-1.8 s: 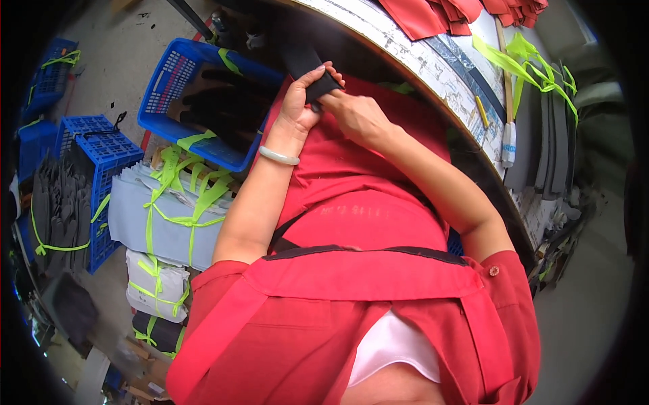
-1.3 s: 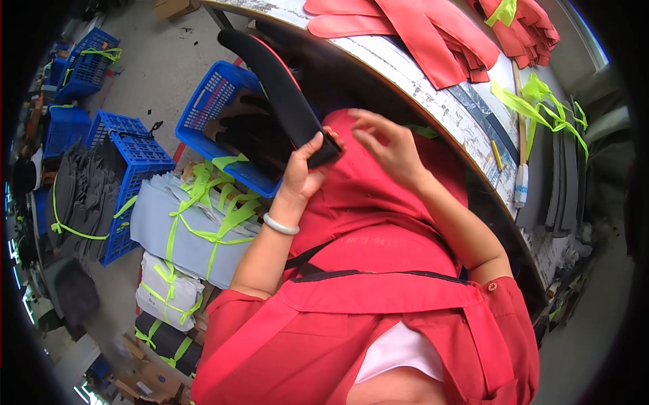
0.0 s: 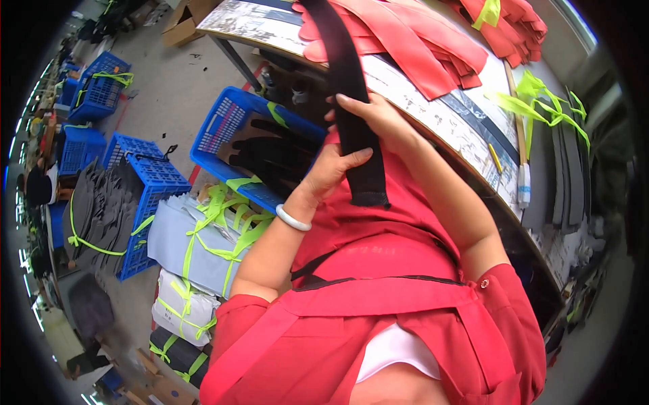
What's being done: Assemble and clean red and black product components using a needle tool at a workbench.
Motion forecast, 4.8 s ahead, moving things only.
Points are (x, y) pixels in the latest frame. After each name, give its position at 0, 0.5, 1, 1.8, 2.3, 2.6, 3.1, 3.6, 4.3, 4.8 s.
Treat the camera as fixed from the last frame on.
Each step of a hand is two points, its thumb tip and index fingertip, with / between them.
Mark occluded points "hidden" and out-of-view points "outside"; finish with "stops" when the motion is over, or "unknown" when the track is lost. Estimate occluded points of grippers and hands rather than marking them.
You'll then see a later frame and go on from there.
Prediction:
black and red padded strap: (350, 96) (301, 110) (305, 121) (349, 100) (335, 106) (328, 117) (324, 150) (323, 151) (360, 155) (379, 175)
left hand: (366, 145)/(372, 139) (338, 129)/(345, 127) (344, 136)/(351, 134) (361, 157)/(363, 164) (358, 156)/(363, 165) (359, 167)/(364, 173) (313, 120)/(310, 119) (283, 110)/(287, 111) (357, 148)/(355, 135) (347, 150)/(350, 141)
right hand: (341, 98)/(331, 102) (355, 166)/(350, 150) (378, 163)/(383, 180) (370, 150)/(369, 149) (369, 150)/(365, 150) (366, 158)/(365, 157) (374, 188)/(376, 184) (377, 186)/(380, 182) (368, 138)/(371, 142) (367, 142)/(368, 145)

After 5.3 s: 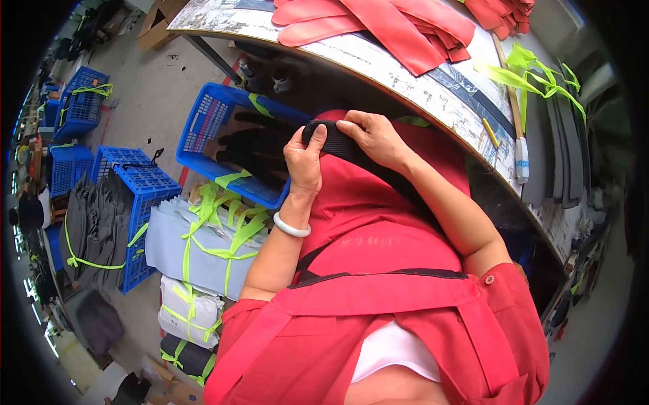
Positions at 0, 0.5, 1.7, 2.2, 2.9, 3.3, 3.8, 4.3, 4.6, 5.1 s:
black and red padded strap: (380, 170) (384, 170) (330, 196) (325, 198) (340, 209) (330, 202) (296, 201) (278, 206) (310, 213) (275, 213)
yellow-handled needle tool: (491, 132) (491, 132) (460, 131) (418, 171) (419, 185) (424, 178) (408, 184) (404, 191) (399, 188) (399, 196)
left hand: (320, 127)/(324, 130) (320, 120)/(323, 124) (364, 165)/(371, 153) (355, 171)/(363, 159) (366, 182)/(369, 175) (354, 180)/(357, 171) (359, 192)/(363, 180) (360, 195)/(365, 186) (358, 198)/(363, 190) (360, 207)/(366, 199)
right hand: (340, 123)/(346, 128) (339, 130)/(344, 137) (447, 130)/(445, 123) (389, 174)/(384, 165) (393, 178)/(381, 188) (407, 180)/(402, 179) (388, 187)/(387, 183) (380, 193)/(378, 191) (378, 188)/(372, 197) (387, 201)/(386, 195)

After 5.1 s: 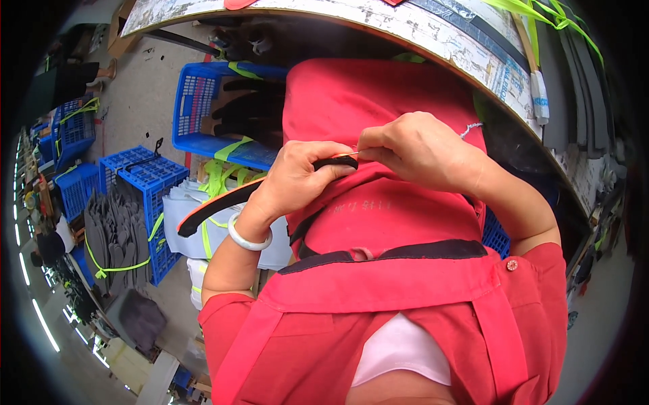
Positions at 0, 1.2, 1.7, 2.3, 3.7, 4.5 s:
black and red padded strap: (251, 191) (296, 203) (296, 196) (294, 198) (305, 196) (312, 173)
yellow-handled needle tool: (387, 150) (388, 159) (384, 141) (380, 135) (384, 143) (495, 49)
left hand: (346, 166)/(352, 156) (347, 164)/(352, 156) (328, 148)/(332, 140) (314, 140)/(321, 134) (340, 152)/(346, 140) (353, 124)/(350, 86)
right hand: (375, 156)/(374, 149) (358, 153)/(358, 155) (364, 141)/(364, 151) (358, 133)/(355, 145) (369, 142)/(367, 141) (416, 51)/(414, 43)

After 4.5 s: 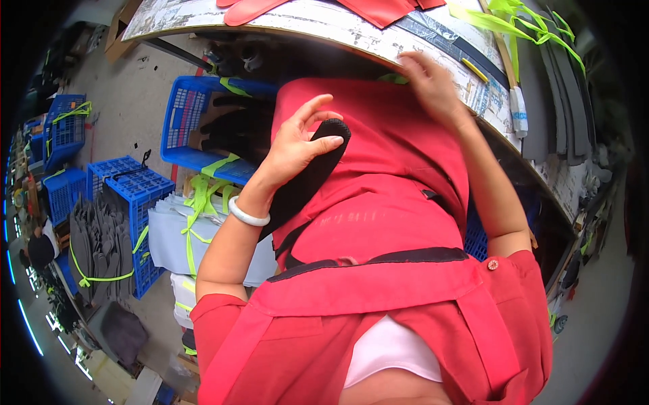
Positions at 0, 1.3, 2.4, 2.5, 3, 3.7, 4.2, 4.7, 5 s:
black and red padded strap: (299, 187) (231, 117) (214, 109) (221, 103) (239, 113) (242, 132) (236, 117) (220, 110) (222, 109)
left hand: (339, 141)/(338, 105) (236, 105)/(246, 98) (280, 102)/(294, 96) (267, 99)/(279, 93) (184, 117)/(196, 108) (170, 129)/(183, 124) (274, 121)/(277, 114) (299, 140)/(302, 132) (299, 145)/(302, 136)
right hand: (401, 71)/(400, 64) (305, 148)/(311, 154) (315, 105)/(312, 103) (319, 108)/(318, 107) (331, 116)/(328, 119) (322, 131)/(313, 125) (319, 135)/(323, 138) (300, 127)/(309, 124) (297, 129)/(304, 134)

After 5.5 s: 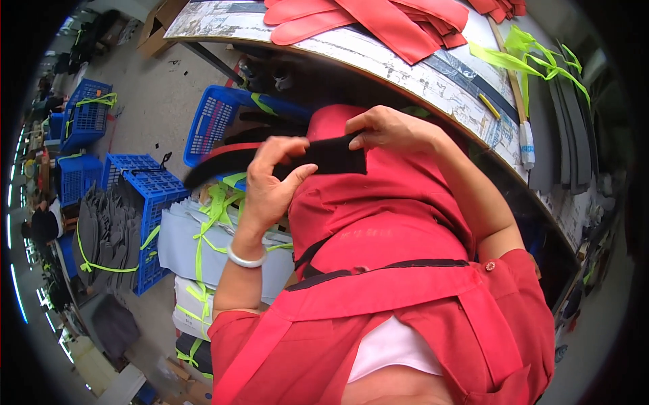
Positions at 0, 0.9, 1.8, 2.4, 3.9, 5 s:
black and red padded strap: (284, 157) (291, 191) (297, 206) (308, 214) (300, 225) (303, 221)
left hand: (316, 169)/(312, 157) (314, 144)/(311, 133) (322, 152)/(323, 146) (337, 168)/(336, 164) (349, 172)/(347, 170) (350, 177)/(348, 171)
right hand: (349, 145)/(351, 140) (311, 128)/(318, 142) (318, 132)/(324, 140) (324, 137)/(330, 144) (326, 137)/(333, 146) (327, 142)/(335, 144)

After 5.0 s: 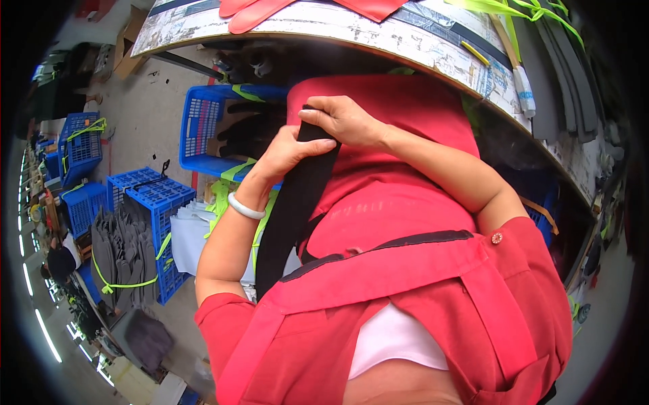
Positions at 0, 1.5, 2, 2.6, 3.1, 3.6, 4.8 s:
black and red padded strap: (292, 202) (240, 132) (254, 131) hidden hidden hidden hidden
red strap sleeve: (370, 8) (370, 8) (370, 8) (370, 8) (334, 19) (390, 78) (362, 83)
gray foam strip: (540, 81) (540, 81) (540, 81) (540, 81) (540, 81) (540, 81) (379, 51)
left hand: (333, 149)/(331, 143) (294, 122)/(300, 119) (293, 133)/(291, 132) (303, 155)/(307, 150) (299, 48)/(323, 43) (286, 23)/(298, 21) (274, 19)/(291, 14)
right hand: (303, 117)/(314, 117) (298, 114)/(302, 117) (309, 112)/(310, 118) (369, 26)/(374, 8) (408, 77)/(399, 64) (530, 104)/(544, 94) (448, 115)/(428, 66)

